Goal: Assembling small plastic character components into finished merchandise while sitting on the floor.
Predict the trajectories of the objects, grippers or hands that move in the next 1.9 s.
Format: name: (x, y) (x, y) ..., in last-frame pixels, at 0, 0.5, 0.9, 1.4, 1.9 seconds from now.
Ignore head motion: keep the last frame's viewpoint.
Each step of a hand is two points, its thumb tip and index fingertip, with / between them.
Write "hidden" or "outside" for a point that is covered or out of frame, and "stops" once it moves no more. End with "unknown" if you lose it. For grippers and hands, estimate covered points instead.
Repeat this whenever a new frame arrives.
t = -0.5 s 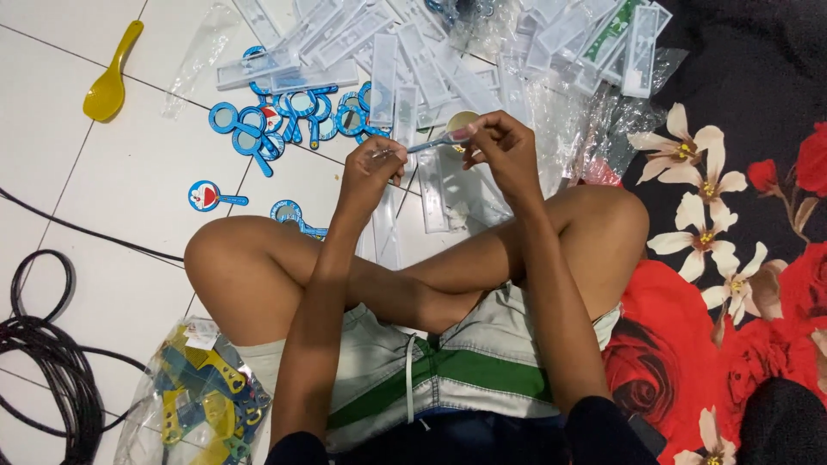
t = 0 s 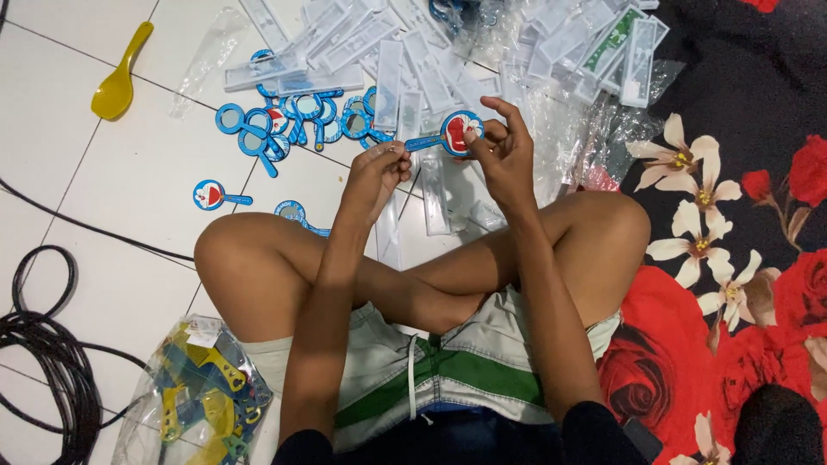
blue Doraemon toy hand mirror: (452, 134) (452, 152) (413, 129) (453, 51) (449, 13)
left hand: (403, 150)/(407, 148) (437, 164)/(437, 159) (417, 147)/(416, 150) (421, 149)/(417, 139) (424, 147)/(422, 144)
right hand: (469, 133)/(484, 101) (460, 143)/(464, 123) (415, 175)/(413, 165) (473, 89)/(473, 93) (470, 30)/(485, 34)

